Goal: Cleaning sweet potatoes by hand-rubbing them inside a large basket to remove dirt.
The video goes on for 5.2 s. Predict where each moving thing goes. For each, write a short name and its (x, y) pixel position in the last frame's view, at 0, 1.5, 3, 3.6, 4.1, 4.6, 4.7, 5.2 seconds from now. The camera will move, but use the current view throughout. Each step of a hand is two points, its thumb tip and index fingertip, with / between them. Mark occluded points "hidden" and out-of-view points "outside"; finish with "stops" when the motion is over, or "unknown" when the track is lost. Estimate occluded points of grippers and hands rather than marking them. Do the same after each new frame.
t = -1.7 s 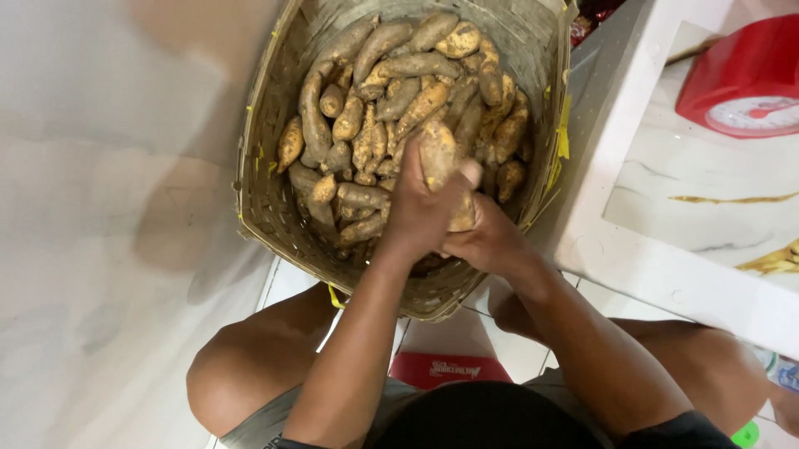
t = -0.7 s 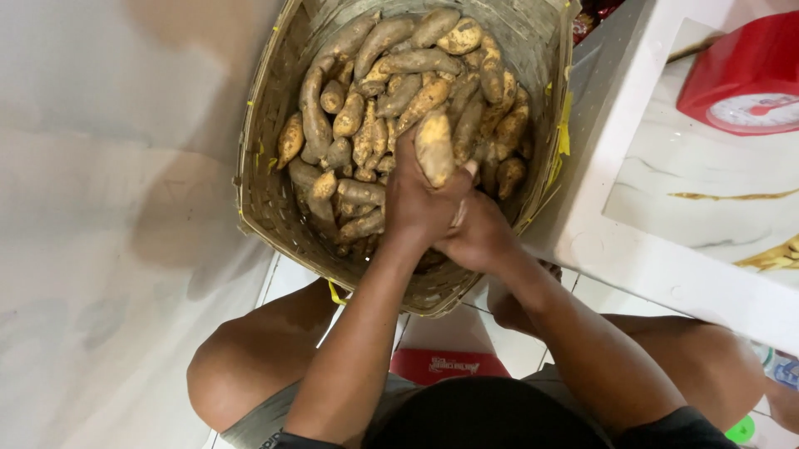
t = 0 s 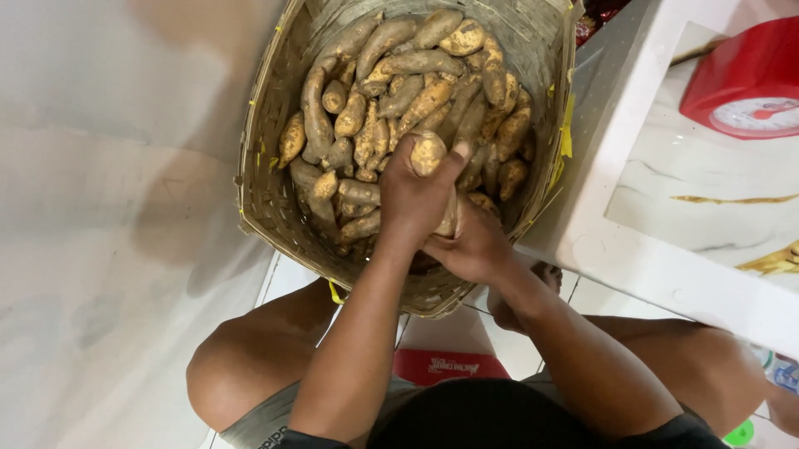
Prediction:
large elongated sweet potato with a cut end: (437, 187) (440, 194) (443, 202) (442, 198) (450, 176) (444, 181) (447, 178) (460, 182)
left hand: (465, 156)/(442, 151) (445, 140)/(450, 159) (433, 140)/(439, 171) (458, 159)/(442, 162) (467, 167)/(446, 160) (439, 157)/(432, 154) (433, 161)/(426, 151) (427, 176)/(458, 178)
right hand: (426, 242)/(432, 216) (425, 247)/(436, 214) (421, 259)/(417, 224) (429, 246)/(427, 226) (435, 229)/(435, 198) (446, 230)/(453, 192) (468, 209)/(470, 174) (468, 160)/(453, 156)

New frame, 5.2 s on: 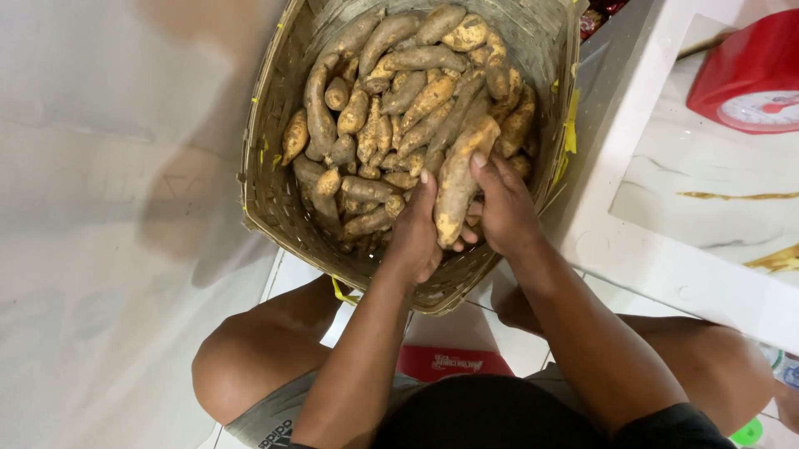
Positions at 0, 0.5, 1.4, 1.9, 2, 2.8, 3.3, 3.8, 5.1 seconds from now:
large elongated sweet potato with a cut end: (461, 178) (466, 170) (455, 166) (436, 162) (434, 164) (451, 179) (453, 183) (449, 178) (446, 177)
left hand: (428, 173)/(460, 175) (454, 180)/(467, 186) (438, 190)/(449, 180) (410, 168)/(439, 170) (406, 166)/(444, 179) (419, 174)/(463, 196) (422, 178)/(465, 197) (418, 176)/(459, 192) (423, 180)/(443, 183)
right hand: (469, 157)/(454, 152) (463, 129)/(443, 154) (446, 157)/(446, 142) (427, 177)/(460, 127) (433, 175)/(455, 128) (458, 150)/(451, 146) (468, 142)/(453, 149) (483, 147)/(482, 139) (489, 138)/(486, 132)

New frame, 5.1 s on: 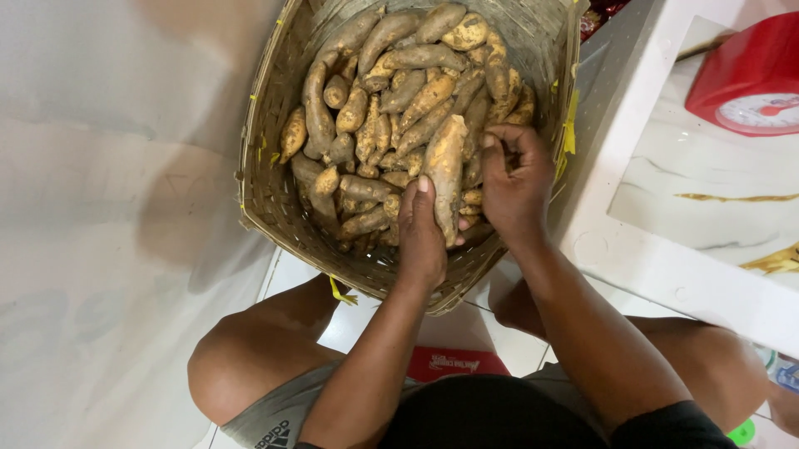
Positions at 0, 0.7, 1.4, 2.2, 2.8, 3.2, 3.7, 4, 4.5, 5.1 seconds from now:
large elongated sweet potato with a cut end: (446, 177) (439, 172) (453, 167) (462, 171) (457, 172) (464, 183) (471, 186) (455, 174) (447, 172) (448, 173)
left hand: (422, 181)/(443, 183) (414, 174)/(435, 176) (453, 186)/(444, 166) (436, 176)/(437, 162) (436, 173)/(456, 169) (454, 182)/(462, 180) (457, 188)/(461, 182) (457, 194)/(438, 176) (461, 200)/(426, 177) (459, 200)/(423, 176)
right hand: (489, 138)/(486, 132) (465, 157)/(439, 167) (459, 130)/(439, 145) (472, 124)/(449, 143) (436, 141)/(434, 118) (485, 120)/(436, 158) (504, 126)/(446, 152) (479, 148)/(468, 153) (470, 160)/(467, 148) (490, 158)/(483, 151)

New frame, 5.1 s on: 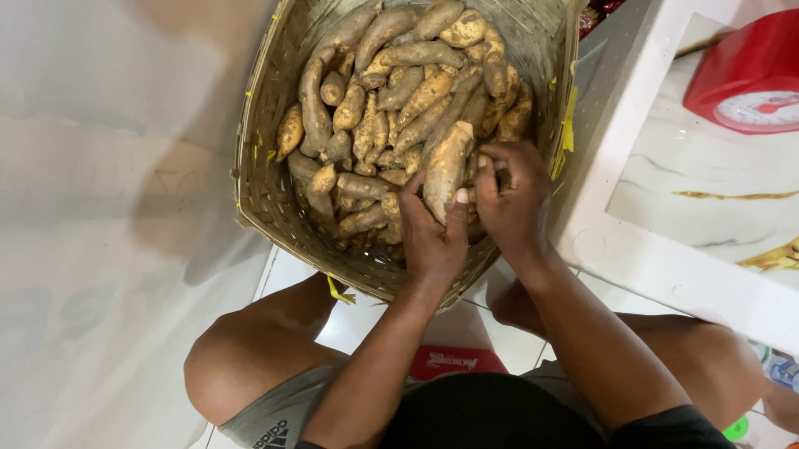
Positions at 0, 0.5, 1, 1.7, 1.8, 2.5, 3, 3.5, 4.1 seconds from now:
large elongated sweet potato with a cut end: (447, 171) (436, 163) (444, 167) (425, 154) (421, 150) (437, 168) (441, 175) (444, 176) (460, 187)
left hand: (458, 199)/(422, 174) (444, 183)/(421, 173) (455, 201)/(431, 161) (446, 183)/(410, 152) (443, 181)/(405, 152) (414, 168)/(431, 165) (417, 164)/(439, 174) (425, 167)/(449, 177) (442, 179)/(454, 187)
right hand: (489, 156)/(483, 149) (470, 156)/(466, 170) (452, 207)/(463, 205) (450, 193)/(451, 194) (456, 189)/(451, 182) (448, 163)/(434, 150) (440, 150)/(434, 130) (454, 151)/(432, 134) (470, 121)/(456, 109)

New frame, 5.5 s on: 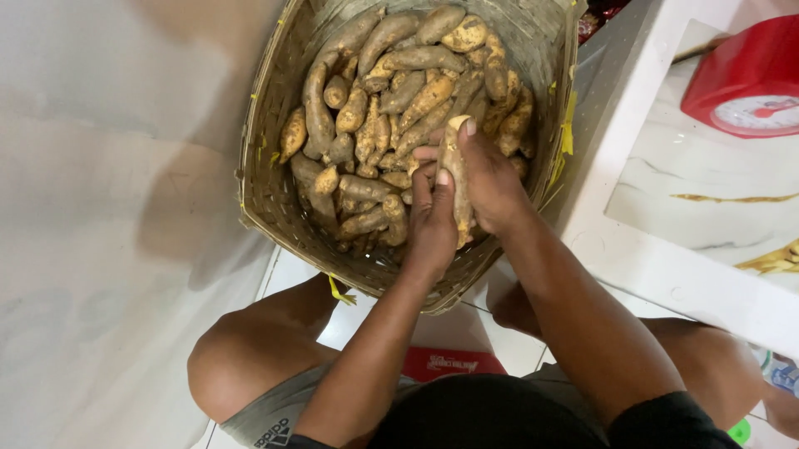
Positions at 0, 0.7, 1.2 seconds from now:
right hand: (466, 126)/(434, 132) (447, 163)/(436, 142) (456, 171)/(441, 151)

